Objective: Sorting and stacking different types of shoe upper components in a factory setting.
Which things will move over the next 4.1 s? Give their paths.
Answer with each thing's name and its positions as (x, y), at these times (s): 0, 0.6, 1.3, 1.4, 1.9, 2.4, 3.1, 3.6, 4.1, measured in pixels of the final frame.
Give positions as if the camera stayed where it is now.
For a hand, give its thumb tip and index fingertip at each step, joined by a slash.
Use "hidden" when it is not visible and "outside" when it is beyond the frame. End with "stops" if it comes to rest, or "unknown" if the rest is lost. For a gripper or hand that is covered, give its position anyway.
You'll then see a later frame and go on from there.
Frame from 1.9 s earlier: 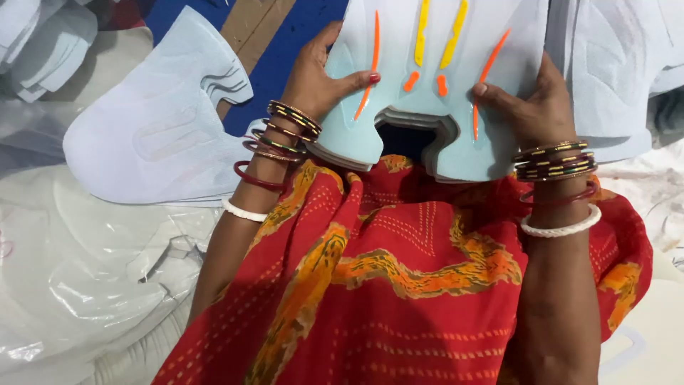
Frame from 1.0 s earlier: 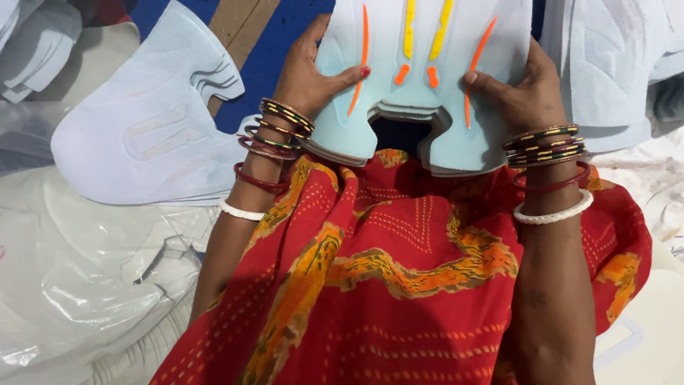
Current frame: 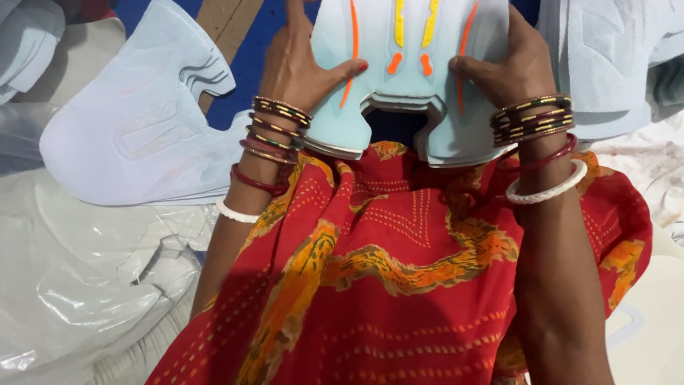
printed shoe upper with orange and yellow stripes: (413, 36) (410, 27) (405, 29) (406, 31) (400, 27) (400, 27) (419, 26) (417, 32) (410, 38)
left hand: (365, 62)/outside (433, 147)/(432, 78) (436, 156)/(431, 73) (435, 156)/(431, 72) (439, 143)/(447, 82) (429, 143)/(438, 91) (350, 93)/(321, 49) (338, 118)/(327, 83) (338, 132)/(331, 106)
right hand: (457, 64)/(482, 13) (484, 106)/(514, 48) (464, 121)/(475, 98) (463, 122)/(476, 101) (479, 129)/(502, 129) (474, 136)/(529, 99) (388, 73)/(398, 17) (369, 63)/(399, 16) (357, 91)/(402, 15)

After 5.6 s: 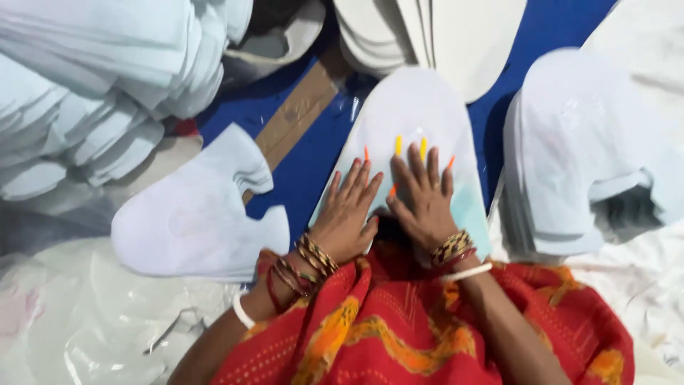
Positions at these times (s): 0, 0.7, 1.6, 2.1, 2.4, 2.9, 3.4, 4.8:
left hand: (377, 220)/(378, 170) (384, 225)/(380, 179) (387, 219)/(384, 174) (385, 219)/(385, 173) (388, 221)/(385, 174) (428, 128)/(439, 96) (349, 127)/(334, 91) (338, 142)/(318, 116)
right hand: (389, 199)/(398, 158) (402, 135)/(450, 105) (415, 213)/(442, 176) (397, 141)/(438, 102) (389, 76)/(437, 41) (385, 183)/(414, 146) (385, 179)/(416, 141) outside

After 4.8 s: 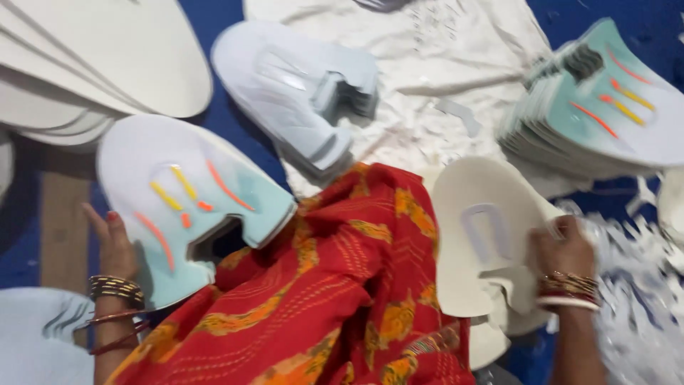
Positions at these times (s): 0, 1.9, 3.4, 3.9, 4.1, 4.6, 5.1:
cream shoe lining with white U-shaped patch: (494, 233) (180, 162) stops
printed shoe upper with orange and yellow stripes: (37, 337) (37, 337) (7, 327) (43, 306) (41, 305) (94, 284) (45, 266)
left hand: (113, 211)/(83, 204) outside outside outside outside outside outside
right hand: (533, 231)/(556, 225) (73, 282)/(3, 267) outside outside outside (47, 285)/(54, 281) outside

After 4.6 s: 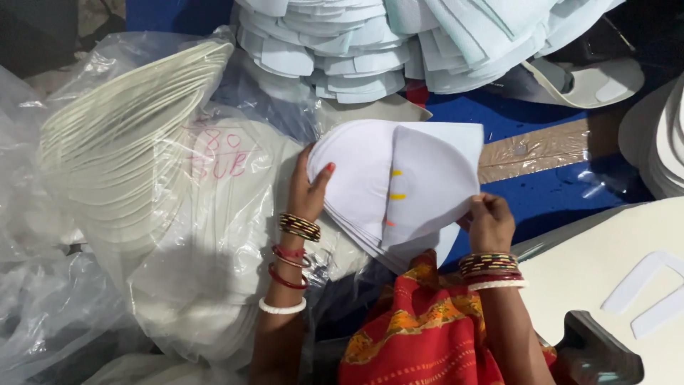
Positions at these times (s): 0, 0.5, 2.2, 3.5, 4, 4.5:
printed shoe upper with orange and yellow stripes: (425, 187) (455, 164) hidden (608, 309) (592, 305) (587, 306)
left hand: (334, 165)/(318, 142) (290, 168)/(264, 143) (363, 163)/(323, 127) (553, 292)/(558, 265) (530, 300)/(535, 255) (524, 298)/(527, 253)
right hand: (475, 196)/(473, 196) (558, 155)/(554, 154) unknown

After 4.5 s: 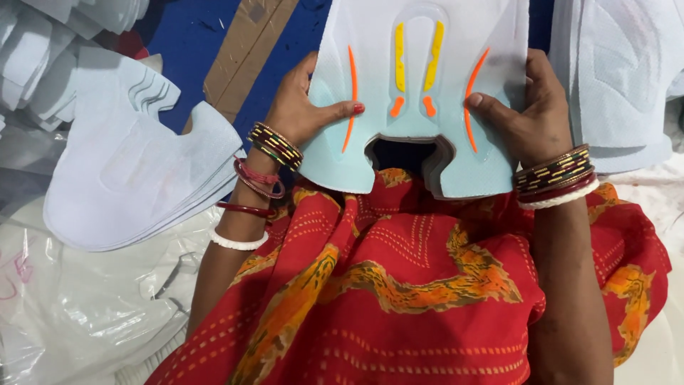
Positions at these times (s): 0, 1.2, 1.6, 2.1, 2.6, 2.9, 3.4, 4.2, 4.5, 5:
printed shoe upper with orange and yellow stripes: (417, 64) (412, 77) (407, 73) (401, 79) (401, 84) (408, 79) (408, 79) (416, 83) stops
left hand: (362, 113)/(340, 66) (358, 111)/(314, 46) (409, 146)/(436, 126) (434, 189)/(435, 118) (440, 174)/(438, 120) (434, 173)/(438, 123) (426, 183)/(440, 143) (348, 153)/(326, 106) (333, 153)/(301, 95) (354, 192)/(327, 115)
right hand: (468, 102)/(494, 61) (462, 104)/(499, 50) (474, 131)/(528, 53) (472, 161)/(480, 124) (467, 166)/(482, 138) (487, 175)/(501, 164) (516, 153)/(503, 161) (382, 110)/(390, 57) stops

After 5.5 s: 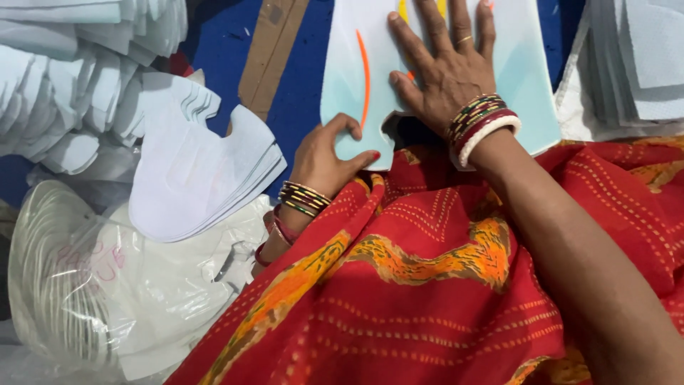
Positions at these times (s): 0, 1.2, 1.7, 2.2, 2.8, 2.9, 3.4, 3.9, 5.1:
printed shoe upper with orange and yellow stripes: (423, 32) outside stops
left hand: (373, 156)/(352, 132) (418, 127)/(391, 49) (422, 138)/(404, 70) (422, 135)/(401, 54) (392, 154)/(387, 67) (378, 144)/(373, 65) (377, 108)/(376, 38) (376, 93)/(396, 46) (448, 148)/(482, 111)
right hand: (392, 73)/(391, 13) outside (336, 7)/outside (349, 2)/outside outside outside outside outside (461, 265)/(476, 240)

